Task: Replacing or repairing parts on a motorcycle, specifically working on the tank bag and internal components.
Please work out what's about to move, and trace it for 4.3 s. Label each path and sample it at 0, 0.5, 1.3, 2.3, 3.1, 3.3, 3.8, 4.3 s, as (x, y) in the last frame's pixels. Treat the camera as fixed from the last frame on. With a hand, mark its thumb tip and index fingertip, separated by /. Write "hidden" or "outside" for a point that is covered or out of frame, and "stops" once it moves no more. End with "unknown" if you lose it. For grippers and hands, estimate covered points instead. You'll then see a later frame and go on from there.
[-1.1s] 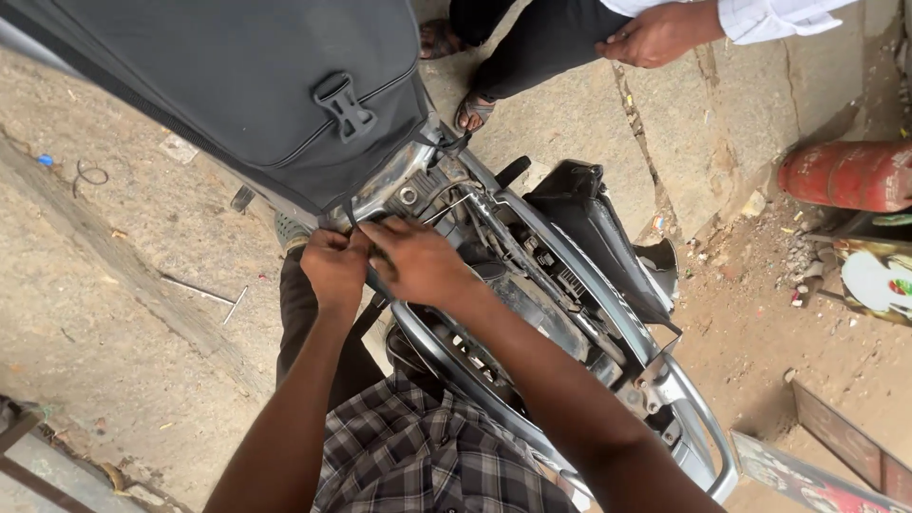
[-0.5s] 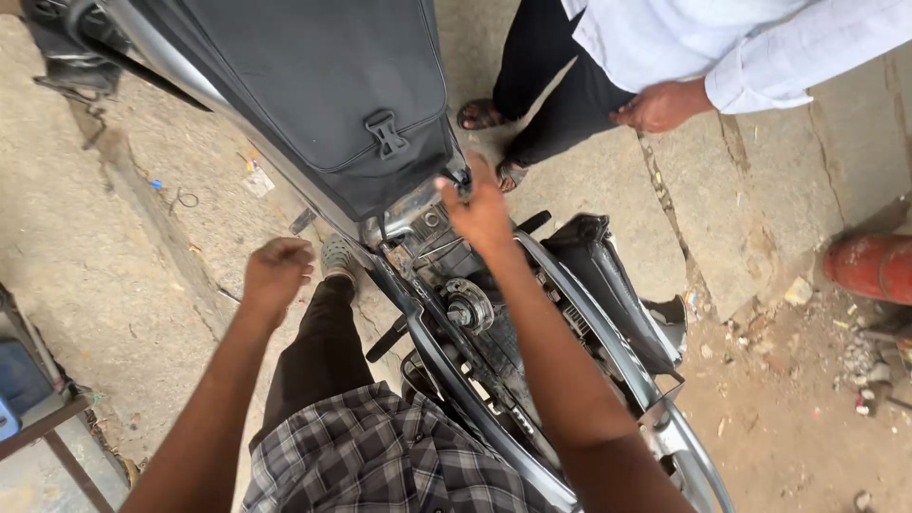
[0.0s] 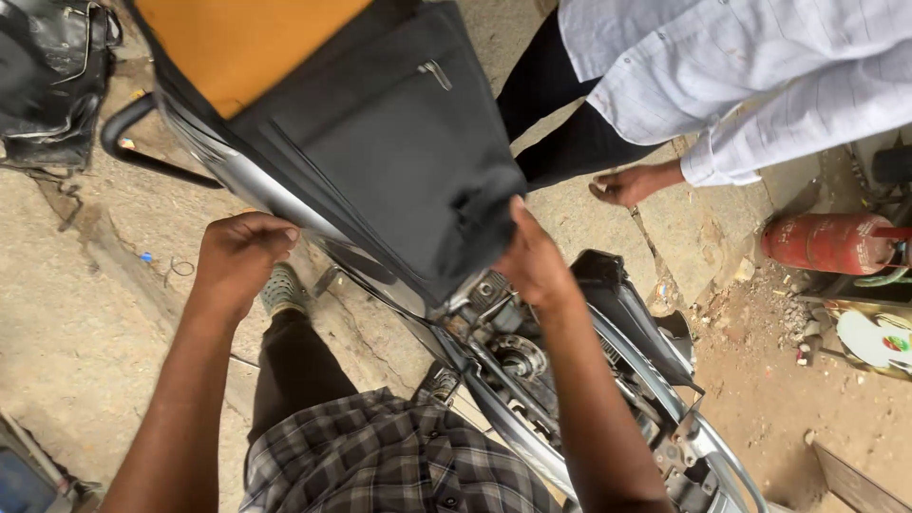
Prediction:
black tank bag with orange-lined flap: (349, 121) (281, 40) (268, 4) (279, 39) (295, 56) (318, 87) (288, 33) (307, 39)
left hand: (286, 234)/(294, 230) (247, 55)/outside outside (187, 35)/(198, 46) outside (195, 5)/(164, 6) (270, 186)/(247, 111) outside
right hand: (515, 201)/(493, 204) (381, 78)/(391, 32) (311, 61)/(319, 6) outside outside outside (515, 40)/(505, 39) (465, 86)/(470, 72)

